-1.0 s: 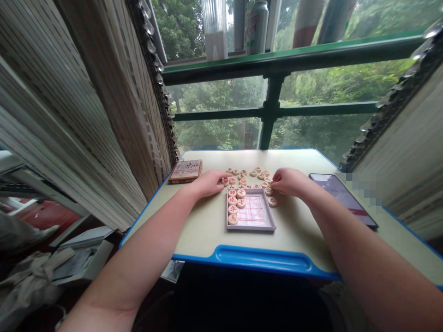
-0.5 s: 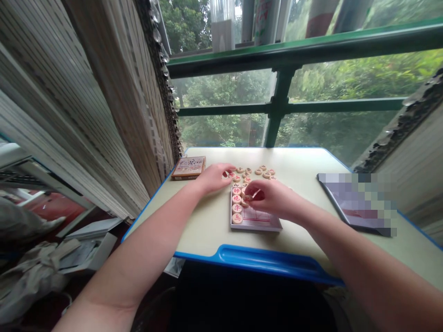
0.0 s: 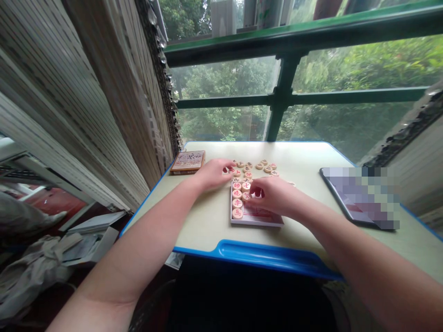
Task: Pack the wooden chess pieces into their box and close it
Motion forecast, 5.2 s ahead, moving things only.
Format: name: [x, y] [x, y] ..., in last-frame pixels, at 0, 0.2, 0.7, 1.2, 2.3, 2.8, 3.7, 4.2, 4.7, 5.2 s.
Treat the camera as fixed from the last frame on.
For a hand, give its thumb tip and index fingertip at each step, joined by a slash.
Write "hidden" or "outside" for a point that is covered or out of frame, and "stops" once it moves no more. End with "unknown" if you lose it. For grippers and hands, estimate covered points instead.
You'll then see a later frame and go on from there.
left hand: [233, 174]/[237, 168] [234, 173]/[237, 167] [234, 174]/[237, 168] [242, 181]/[247, 170] [237, 170]/[233, 172] [238, 172]/[235, 176] [238, 176]/[239, 180] [238, 173]/[240, 173] [236, 175]/[246, 176] [252, 176]/[254, 181]
right hand: [248, 199]/[253, 197] [248, 200]/[251, 195] [245, 199]/[250, 197] [248, 193]/[251, 188] [258, 216]/[259, 214] [257, 216]/[254, 215] [251, 209]/[253, 211] [279, 160]/[273, 156] [279, 167]/[273, 167] [276, 162]/[275, 158]

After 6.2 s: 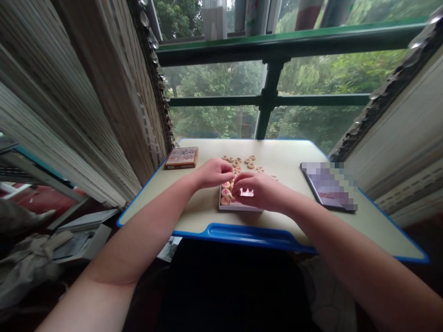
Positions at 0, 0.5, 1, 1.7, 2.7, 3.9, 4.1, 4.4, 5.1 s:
round wooden chess piece: hidden hidden hidden hidden [246, 166] [243, 165] [252, 187] [249, 193] [243, 201]
left hand: [232, 176]/[226, 182] [232, 170]/[224, 177] [231, 171]/[224, 178] [228, 169]/[223, 175] [221, 165]/[222, 168] [239, 173]/[244, 159] [230, 165]/[231, 169] [228, 165]/[225, 174] [224, 161]/[226, 167]
right hand: [236, 196]/[232, 199] [233, 196]/[234, 198] [234, 195]/[238, 198] [239, 190]/[237, 193] [242, 164]/[245, 171] [244, 165]/[245, 165] [254, 185]/[251, 186] [251, 193]/[247, 195] [248, 199]/[247, 199]

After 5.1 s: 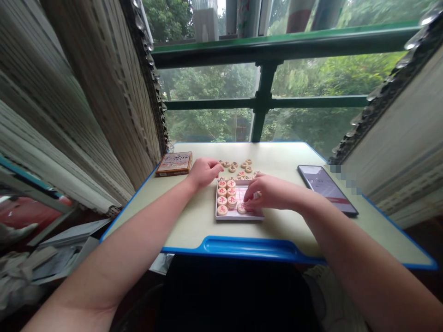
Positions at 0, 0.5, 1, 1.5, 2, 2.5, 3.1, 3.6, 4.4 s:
round wooden chess piece: [242, 208] [241, 210] [234, 211] [233, 211] [233, 211] [233, 211] [233, 211] hidden hidden
round wooden chess piece: hidden hidden hidden hidden hidden [246, 172] [244, 176] [235, 210] [233, 209]
left hand: [220, 166]/[223, 172] [222, 168]/[224, 173] [224, 169]/[225, 175] [223, 169]/[224, 176] [227, 167]/[224, 177] [227, 166]/[224, 177] [227, 165]/[223, 176] [228, 167]/[221, 179] [239, 178]/[226, 189]
right hand: [247, 206]/[246, 206] [248, 210]/[244, 210] [240, 210]/[239, 209] [240, 207]/[243, 207] [240, 172]/[239, 176] [246, 171]/[244, 170] [242, 176]/[242, 169] [244, 211]/[236, 211] [240, 204]/[231, 210]

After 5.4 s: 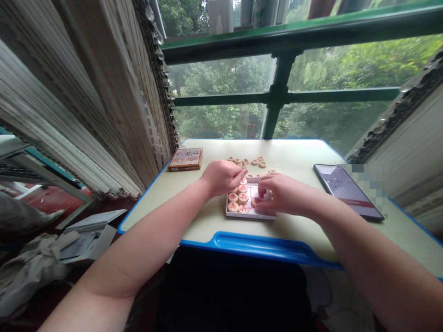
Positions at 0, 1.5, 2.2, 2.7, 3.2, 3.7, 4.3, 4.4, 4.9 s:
shallow open chess box: [251, 198] [251, 198] [251, 198] [251, 198] [251, 198] [251, 198] [251, 198] [251, 198] [248, 208]
left hand: [247, 170]/[234, 181] [246, 173]/[231, 183] [249, 174]/[232, 184] [246, 173]/[232, 183] [241, 170]/[229, 181] [238, 157]/[240, 165] [240, 157]/[241, 170] stops
right hand: [258, 205]/[261, 202] [255, 207]/[253, 210] [251, 208]/[248, 206] [255, 202]/[248, 201] [253, 195]/[250, 197] [272, 162]/[273, 172] [267, 167]/[265, 174] [262, 170]/[264, 178] [261, 176]/[266, 186]

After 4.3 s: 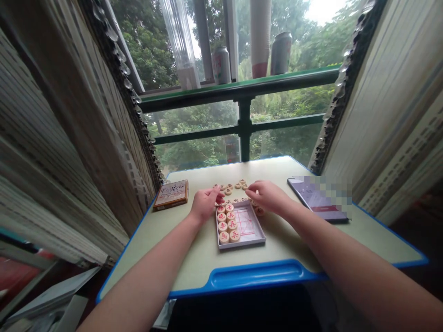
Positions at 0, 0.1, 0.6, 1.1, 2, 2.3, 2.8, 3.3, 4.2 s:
round wooden chess piece: hidden hidden hidden hidden hidden hidden [258, 198] [253, 204] [249, 218]
shallow open chess box: [239, 225] [239, 225] [238, 235] stops
left hand: [222, 186]/[225, 197] [224, 187]/[226, 198] [222, 187]/[224, 200] [217, 189]/[225, 180] [213, 206]/[216, 192] [215, 205]/[220, 201] [216, 209]/[223, 205] [211, 205]/[219, 203] [213, 196]/[218, 210]
right hand: [247, 191]/[248, 197] [244, 194]/[247, 201] [244, 200]/[250, 208] [244, 194]/[245, 184] [265, 186]/[258, 182] [267, 199]/[258, 191] [265, 201]/[256, 199] [251, 204]/[255, 201] [249, 226]/[251, 217]

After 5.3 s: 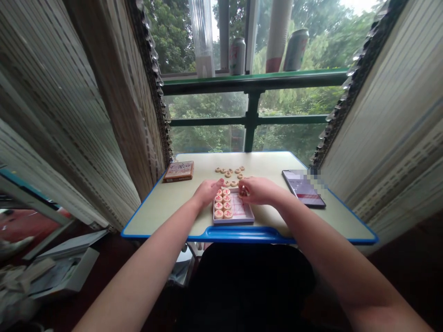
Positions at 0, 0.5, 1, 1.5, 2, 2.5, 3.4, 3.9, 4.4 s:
left hand: [224, 178]/[225, 188] [223, 178]/[224, 183] [221, 176]/[221, 176] [223, 178]/[222, 188] [221, 177]/[222, 189] [218, 175]/[221, 190] [221, 177]/[222, 190] [221, 177]/[222, 191] [218, 176]/[219, 188]
right hand: [243, 198]/[241, 193] [242, 195]/[240, 195] [241, 196]/[240, 194] [242, 195]/[241, 195] [242, 195]/[241, 195] [244, 191]/[241, 188] [242, 196]/[239, 193] [242, 196]/[238, 193] [247, 185]/[246, 189]

